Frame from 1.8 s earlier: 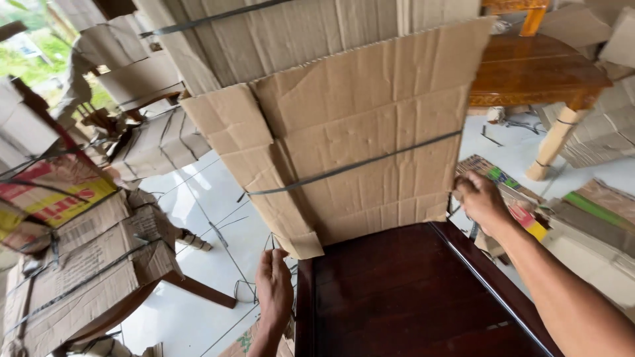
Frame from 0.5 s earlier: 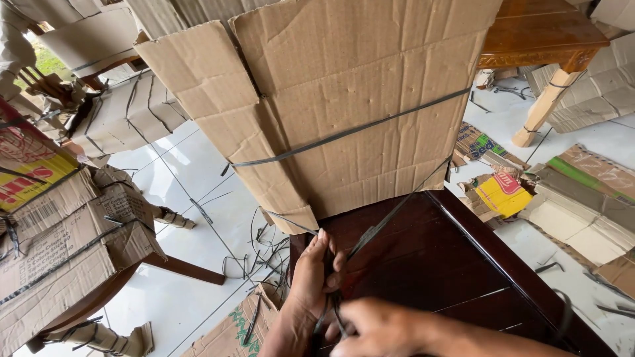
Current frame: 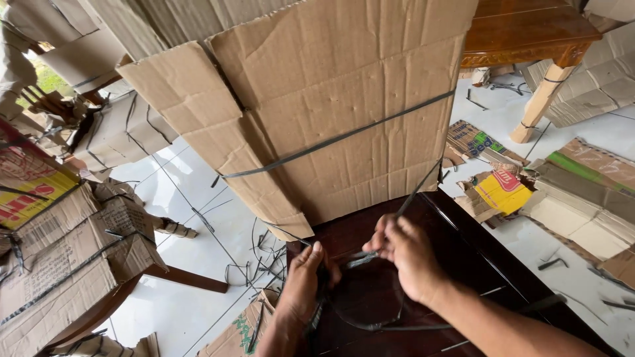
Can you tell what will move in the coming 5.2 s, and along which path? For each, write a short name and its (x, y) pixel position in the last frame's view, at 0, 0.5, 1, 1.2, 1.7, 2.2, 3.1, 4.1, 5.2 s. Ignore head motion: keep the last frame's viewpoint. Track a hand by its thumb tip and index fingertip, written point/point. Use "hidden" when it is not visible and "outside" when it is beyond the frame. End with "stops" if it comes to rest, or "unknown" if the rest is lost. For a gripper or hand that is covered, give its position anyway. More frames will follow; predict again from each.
black plastic tying string: (362, 273) (344, 271) (351, 284) (356, 285) (289, 300) (291, 284) (281, 280) (268, 253) (282, 255)
left hand: (320, 243)/(325, 264) (330, 210)/(357, 225) (342, 208)/(352, 228) (343, 209)/(353, 229) (259, 219)/(262, 229) (267, 229)/(269, 236) (256, 220)/(245, 213) (252, 208)/(254, 213) (246, 194)/(252, 213)
right hand: (388, 220)/(378, 229) (323, 273)/(323, 298) (371, 229)/(377, 205) (360, 234)/(360, 241) (275, 248)/(270, 252) (276, 236)/(273, 250) (258, 226)/(243, 216) (259, 229)/(265, 238) (277, 215)/(278, 234)

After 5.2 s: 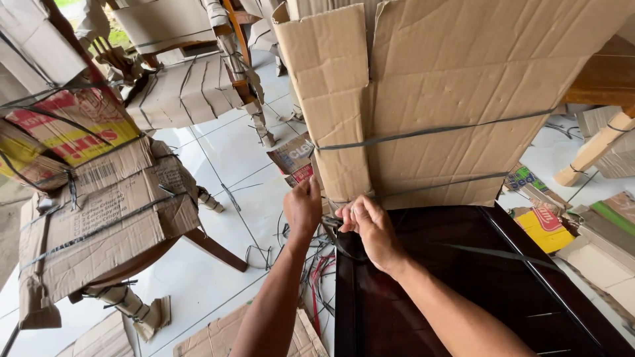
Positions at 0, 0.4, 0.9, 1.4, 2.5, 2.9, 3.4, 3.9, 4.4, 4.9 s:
black plastic tying string: (345, 243) (338, 264) (352, 257) (353, 259) (346, 253) (342, 251) (352, 251) (347, 256) (378, 263) (422, 229)
left hand: (313, 178)/(313, 198) (323, 203)/(329, 212) (326, 206)/(341, 213) (330, 211)/(327, 223) (336, 217)/(329, 231) (330, 218)/(324, 232) (323, 206)/(318, 203) (321, 206)/(321, 221) (320, 208)/(321, 217) (346, 300)/(325, 282)
right hand: (356, 202)/(353, 221) (340, 240)/(342, 243) (347, 201)/(342, 202) (341, 211)/(332, 205) (345, 215)/(335, 202) (335, 216)/(327, 206) (345, 210)/(339, 214) (324, 219)/(324, 224) (341, 218)/(343, 224) (475, 347)/(465, 307)

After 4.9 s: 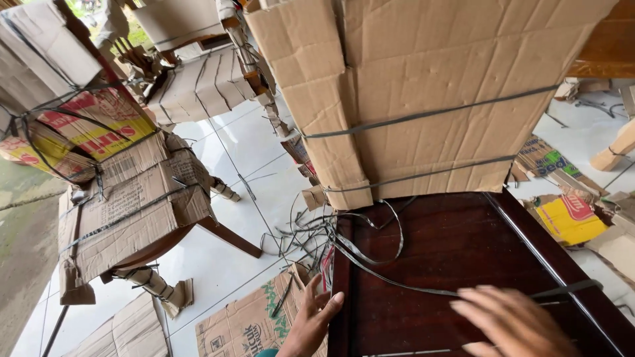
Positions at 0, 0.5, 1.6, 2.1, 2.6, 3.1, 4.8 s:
black plastic tying string: (367, 268) (367, 268) (367, 268) (367, 268) (394, 224) (379, 211) (382, 242)
red utility knife: hidden hidden hidden hidden (484, 330) (366, 186) hidden
left hand: (338, 293)/(322, 274) (361, 259)/(357, 249) (364, 243)/(353, 233) (361, 244)/(349, 234) (343, 181)/(326, 174) (324, 177)/(333, 185) (293, 202)/(292, 206)
right hand: (469, 346)/(459, 306) (582, 297)/(569, 288) unknown

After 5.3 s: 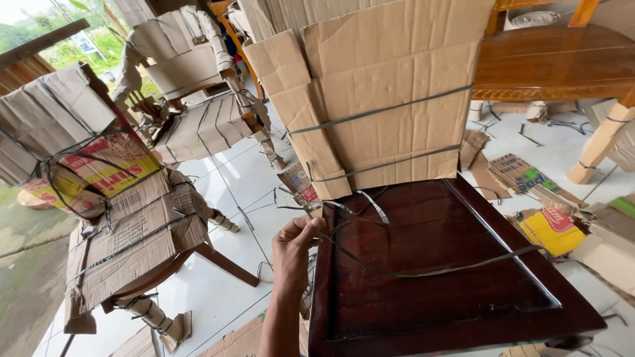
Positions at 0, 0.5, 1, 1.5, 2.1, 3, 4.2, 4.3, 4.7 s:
black plastic tying string: (382, 270) (395, 282) (398, 229) (441, 249) (404, 234) (447, 185) outside outside outside
left hand: (317, 218)/(316, 226) (346, 225)/(345, 236) (280, 222)/(283, 226) (275, 223)/(277, 230) (227, 189)/(229, 198) (232, 175)/(230, 188) outside outside outside

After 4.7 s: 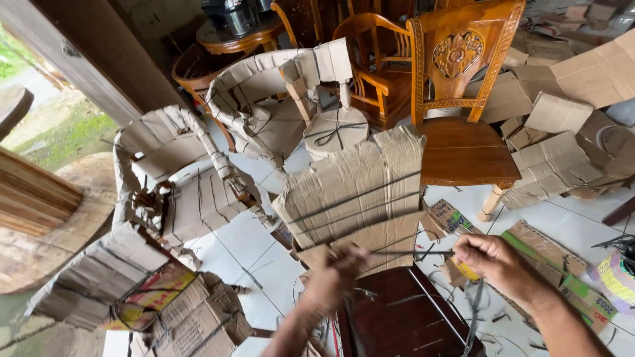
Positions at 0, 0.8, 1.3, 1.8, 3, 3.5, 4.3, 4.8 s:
black plastic tying string: (427, 253) (398, 134) (436, 185) (440, 258) (371, 303) (354, 313) (343, 316) (359, 305)
left hand: (363, 246)/(363, 266) (301, 149)/(295, 157) (275, 183)/(274, 188) (287, 262)/(287, 255) (306, 267)/(308, 275) (322, 277)/(325, 280) (321, 278)/(322, 284) (326, 276)/(325, 284)
right hand: (461, 252)/(465, 270) (445, 144)/(442, 151) (422, 143)/(424, 154) (430, 211)/(433, 222) (344, 329)/(341, 344) outside (358, 294)/(353, 294) (418, 234)/(415, 237)

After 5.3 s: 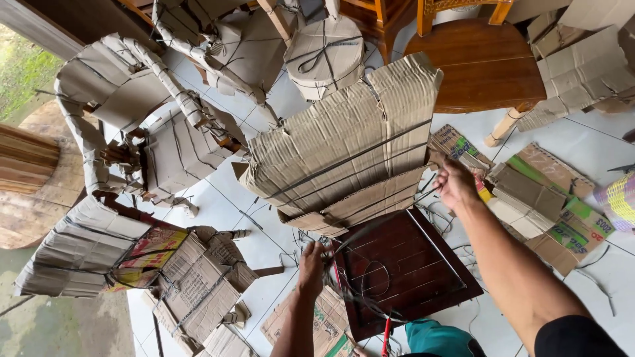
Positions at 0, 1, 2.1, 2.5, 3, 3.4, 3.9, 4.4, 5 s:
black plastic tying string: (362, 273) (346, 257) (357, 275) (329, 285) (323, 285) (326, 278) (304, 277) (302, 272) (299, 272)
left hand: (319, 243)/(324, 250) (332, 213)/(338, 218) (338, 228)/(338, 236) (338, 225)/(338, 231) (332, 227)/(330, 232) (322, 236)/(323, 243) (291, 229)/(282, 225) (283, 233)/(280, 217) (288, 247)/(287, 257)
right hand: (441, 160)/(434, 155) (356, 216)/(349, 221) (325, 263)/(325, 267) (326, 245)/(330, 243) (318, 241)/(315, 245) (333, 232)/(330, 236) (305, 222)/(302, 226) stops

